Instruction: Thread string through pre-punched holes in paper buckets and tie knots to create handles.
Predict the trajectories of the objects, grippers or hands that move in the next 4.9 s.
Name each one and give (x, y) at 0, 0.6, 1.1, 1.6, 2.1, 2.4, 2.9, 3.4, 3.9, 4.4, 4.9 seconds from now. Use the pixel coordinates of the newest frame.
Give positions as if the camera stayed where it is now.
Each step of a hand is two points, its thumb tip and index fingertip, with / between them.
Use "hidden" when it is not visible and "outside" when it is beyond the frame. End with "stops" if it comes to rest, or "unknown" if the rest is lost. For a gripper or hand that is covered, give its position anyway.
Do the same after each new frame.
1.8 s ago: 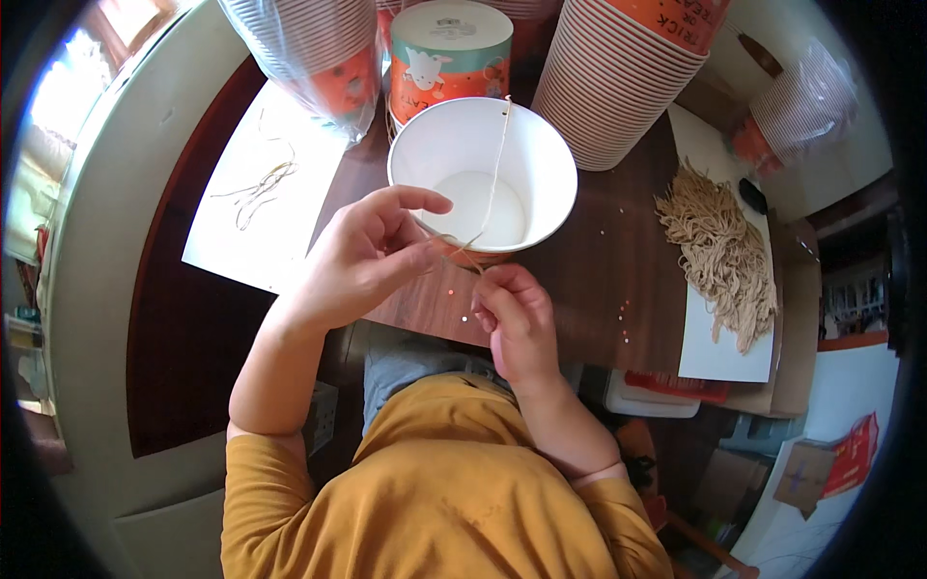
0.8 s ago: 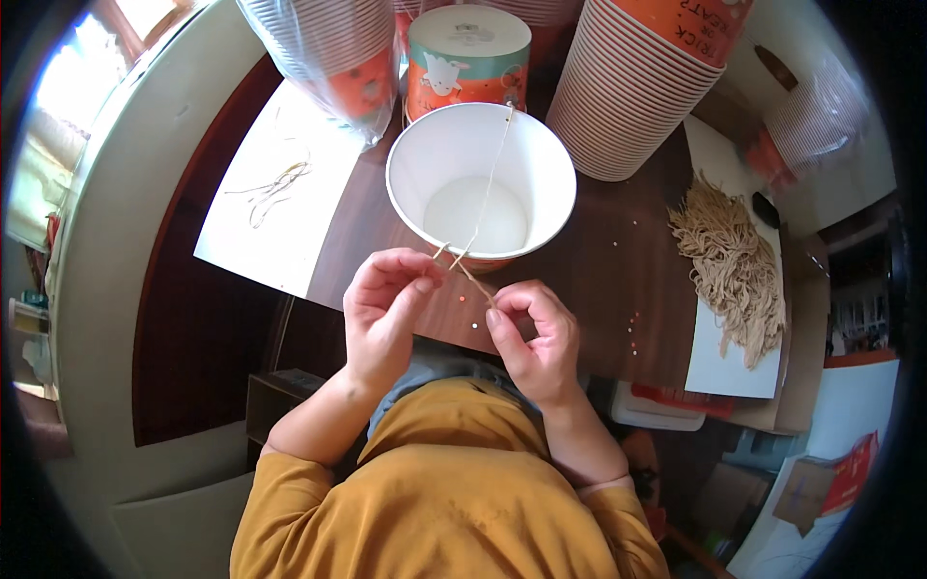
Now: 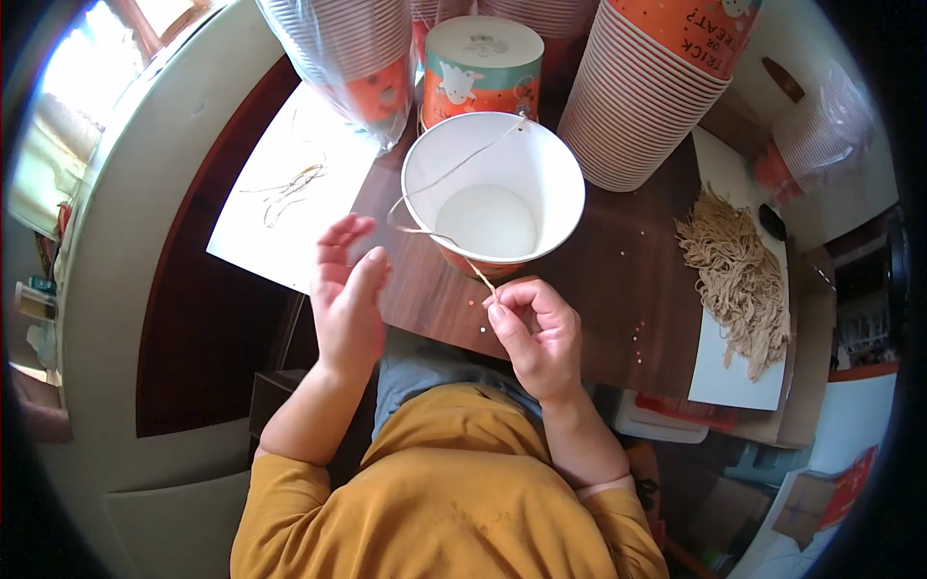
tan twine handle string: (394, 214) (517, 239) (494, 197) (475, 181) (507, 298) (520, 248) (490, 217) (552, 316) (490, 192) (541, 227) (549, 274)
left hand: (382, 251)/(358, 217) (424, 251)/(426, 234) (501, 274)/(451, 275) (485, 280)/(454, 275) (482, 293)/(471, 293) (514, 243)/(507, 257) (507, 312)/(524, 281) (521, 316)/(561, 262) (525, 302)/(549, 218) (520, 336)/(560, 224) (477, 350)/(531, 281)
right hand: (491, 306)/(495, 307) (507, 304)/(516, 304) (519, 312)/(530, 314) (519, 308)/(530, 310) (509, 315)/(519, 316) (527, 304)/(538, 304) (551, 320)/(558, 323) (581, 335)/(591, 334) (525, 274)/(533, 271) (544, 281)/(554, 271) (537, 299)/(545, 289)

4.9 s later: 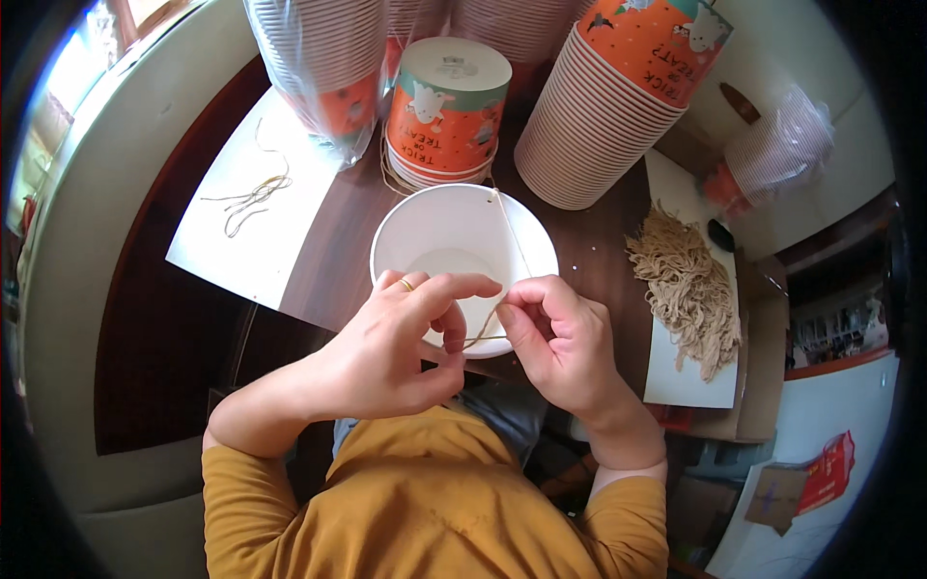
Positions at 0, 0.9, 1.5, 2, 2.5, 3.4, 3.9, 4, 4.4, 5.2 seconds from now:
tan twine handle string: (510, 287) (502, 265) (464, 303) (462, 329) (465, 323) (461, 327) (462, 328) (462, 328) (465, 329) (467, 338)
left hand: (442, 359)/(494, 293) (436, 365)/(446, 356) (430, 357)/(434, 349) (447, 340)/(446, 331) (447, 340)/(442, 332) (444, 339)/(439, 330) (438, 349)/(435, 341) (439, 349)/(437, 341) (437, 347)/(440, 340) (453, 341)/(446, 333)
right hand: (499, 310)/(507, 300) (465, 329)/(467, 320) (492, 290)/(494, 272) (460, 352)/(465, 345) (467, 355)/(474, 347) (470, 356)/(480, 348) (465, 356)/(467, 341) (467, 353)/(471, 338) (470, 347)/(477, 339) (483, 368)/(483, 359)

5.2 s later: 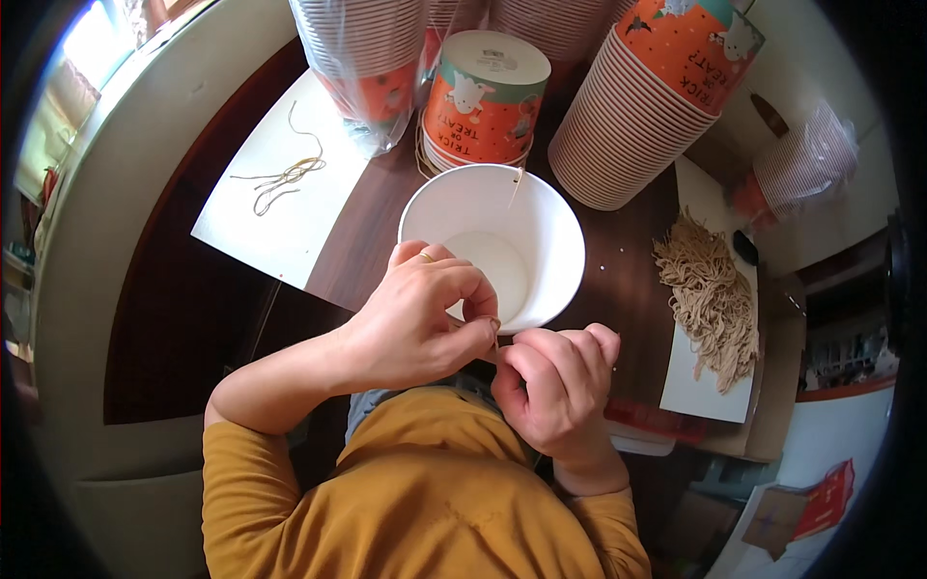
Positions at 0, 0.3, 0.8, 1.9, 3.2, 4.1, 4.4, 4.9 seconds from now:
tan twine handle string: (497, 327) (493, 327) (478, 323) (476, 276) (472, 284) (484, 308) (483, 333) (507, 278)
left hand: (482, 329)/(475, 321) (480, 322)/(474, 309) (462, 328)/(461, 317) (469, 337)/(475, 322) (472, 331)/(471, 326) (429, 327)/(430, 323) (430, 328)/(431, 321) (419, 350)/(419, 342)
right hand: (510, 358)/(511, 348) (506, 345)/(511, 330) (488, 339)/(493, 328) (490, 337)/(492, 324) (508, 330)/(506, 313) (502, 309)/(493, 306) (489, 355)/(487, 338) (448, 351)/(448, 337)

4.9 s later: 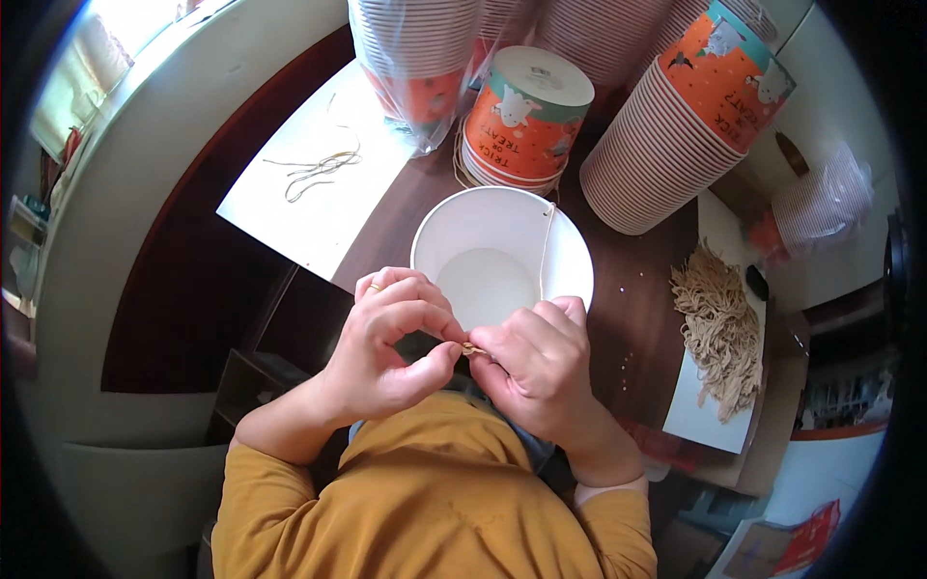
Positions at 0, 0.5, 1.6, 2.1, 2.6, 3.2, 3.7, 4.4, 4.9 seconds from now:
orange paper bucket with white inside: (501, 269) (501, 269) (499, 262) (515, 273) (524, 306) (524, 288) (524, 285) (534, 292) (537, 292)
tan twine handle string: (542, 289) (542, 288) (480, 307) (488, 308) (533, 317) (531, 352) (539, 338) (521, 339) (528, 334)
left hand: (449, 351)/(451, 343) (437, 343)/(433, 340) (467, 299)/(468, 309) (477, 304)/(476, 309) (472, 335)/(478, 286) (483, 343)/(486, 286) (483, 341)/(489, 289) (484, 341)/(490, 291) (482, 334)/(489, 288)
right hand: (477, 355)/(481, 340) (479, 349)/(483, 335) (491, 314)/(492, 308) (494, 312)/(498, 305) (514, 333)/(509, 299) (507, 352)/(502, 339) (526, 353)/(510, 310) (534, 348)/(532, 333) (542, 345)/(546, 336)

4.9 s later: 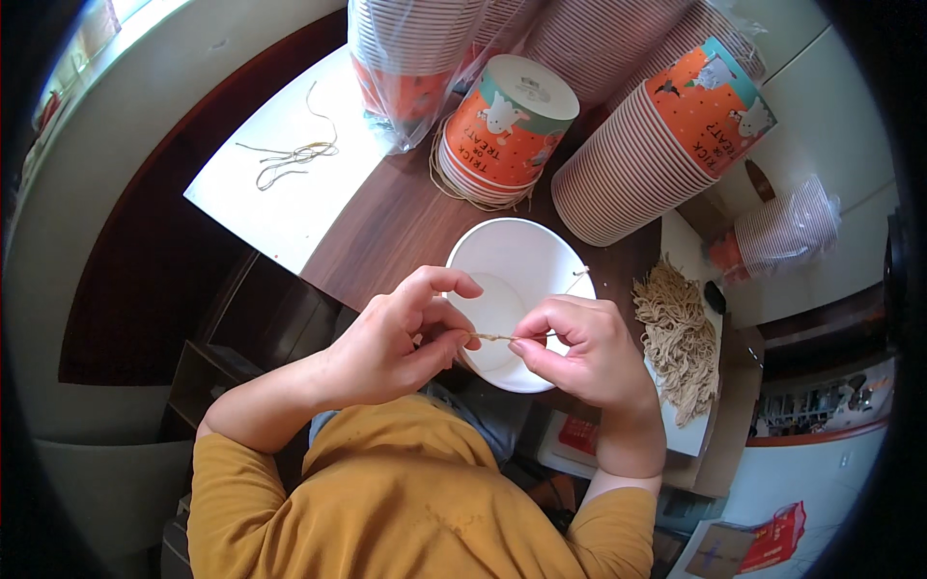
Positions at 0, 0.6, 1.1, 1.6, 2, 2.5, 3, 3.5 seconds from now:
orange paper bucket with white inside: (517, 297) (516, 324) (524, 324) (519, 300) (523, 280) (530, 289) (534, 277) (589, 313)
tan twine handle string: (504, 337) (509, 340) (532, 331) (530, 322) (570, 295) (589, 361) (580, 380) (476, 280)
left hand: (459, 336)/(468, 291) (455, 344)/(469, 294) (461, 359)/(490, 310) (492, 344)/(500, 331) (466, 334)/(472, 323) (456, 346)/(475, 331) (447, 332)/(471, 320) (486, 340)/(503, 333)
right hand: (518, 348)/(521, 340) (526, 351)/(521, 335) (556, 328)/(529, 294) (554, 309)/(531, 286) (611, 278)/(601, 264) (606, 371)/(610, 352) (592, 424)/(589, 399) (639, 240)/(624, 201)

